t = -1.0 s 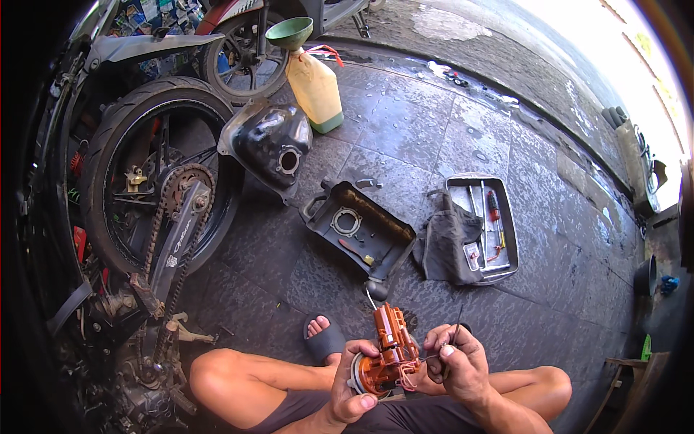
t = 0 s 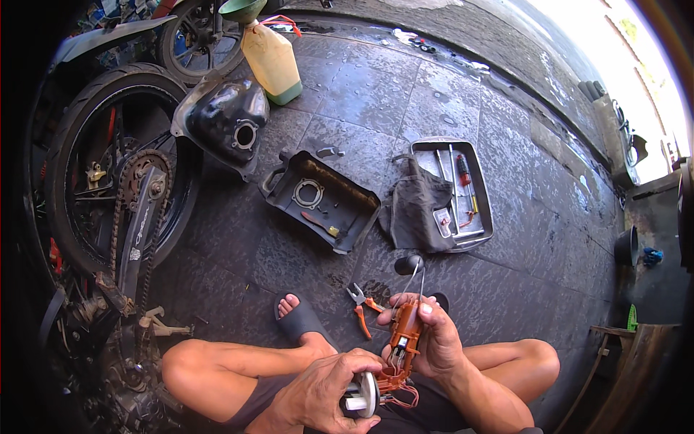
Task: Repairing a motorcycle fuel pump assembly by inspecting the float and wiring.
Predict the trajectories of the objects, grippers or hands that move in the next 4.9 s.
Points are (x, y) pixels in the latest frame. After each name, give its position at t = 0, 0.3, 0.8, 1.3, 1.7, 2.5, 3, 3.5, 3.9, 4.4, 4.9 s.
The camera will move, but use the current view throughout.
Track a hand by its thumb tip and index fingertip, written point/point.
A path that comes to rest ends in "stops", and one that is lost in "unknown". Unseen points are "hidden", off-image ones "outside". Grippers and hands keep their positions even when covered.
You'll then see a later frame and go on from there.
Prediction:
orange fuel pump assembly with float: (397, 356) (404, 351) (423, 361) (387, 358) (369, 360) (361, 366) (351, 357) (349, 361) (350, 365) (354, 364) (347, 369)
small thin screwdriver: (421, 295) (432, 288) (472, 314) (407, 327) (389, 325) (389, 329) (375, 347) (386, 341) (382, 350) (386, 353) (384, 362)
left hand: (373, 419)/(383, 365) (374, 411)/(387, 368) (377, 397)/(369, 385) (332, 344)/(366, 334) (361, 335)/(376, 323) (342, 334)/(377, 344) (321, 320)/(344, 324) (313, 319)/(342, 322) (320, 323)/(344, 322) (318, 327)/(348, 327) (308, 330)/(349, 338)
right hand: (422, 305)/(393, 300) (443, 313)/(406, 297) (459, 364)/(442, 307) (403, 320)/(380, 316) (375, 336)/(372, 317) (383, 346)/(376, 325) (355, 391)/(366, 357) (373, 363)/(367, 352) (375, 366)/(365, 354) (382, 371)/(371, 352) (375, 383)/(371, 366)

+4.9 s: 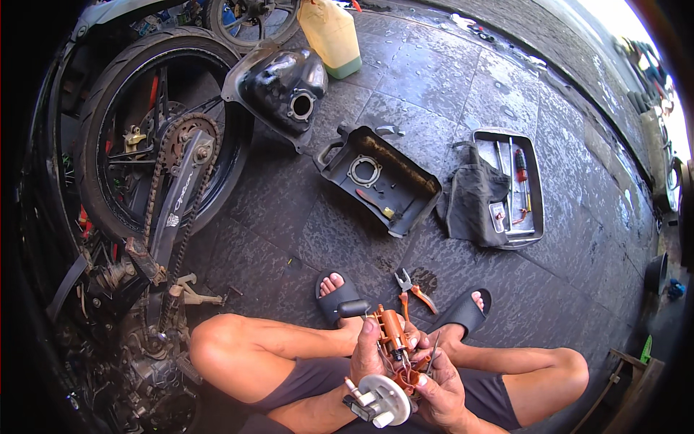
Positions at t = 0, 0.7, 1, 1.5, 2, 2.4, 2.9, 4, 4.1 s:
orange fuel pump assembly with float: (395, 360) (384, 359) (396, 355) (432, 342) (430, 319) (422, 313) (419, 308) (496, 196) (496, 197)
small thin screwdriver: (432, 356) (431, 373) (423, 354) (473, 332) (486, 316) (474, 326) (457, 322) hidden hidden
left hand: (361, 315)/(401, 327) (361, 321)/(413, 305) (377, 340)/(399, 298) (414, 312)/(423, 290) (421, 313)/(418, 291) (424, 315)/(408, 296) (409, 313)/(401, 298) (494, 193)/(488, 189) (491, 193)/(485, 190)
right hand: (420, 377)/(418, 359) (405, 382)/(413, 357) (412, 377)/(401, 354) (441, 368)/(449, 339) (457, 340)/(476, 305) (433, 334)/(449, 322) (432, 317)/(439, 312) (501, 227)/(501, 230) (494, 231)/(495, 233)

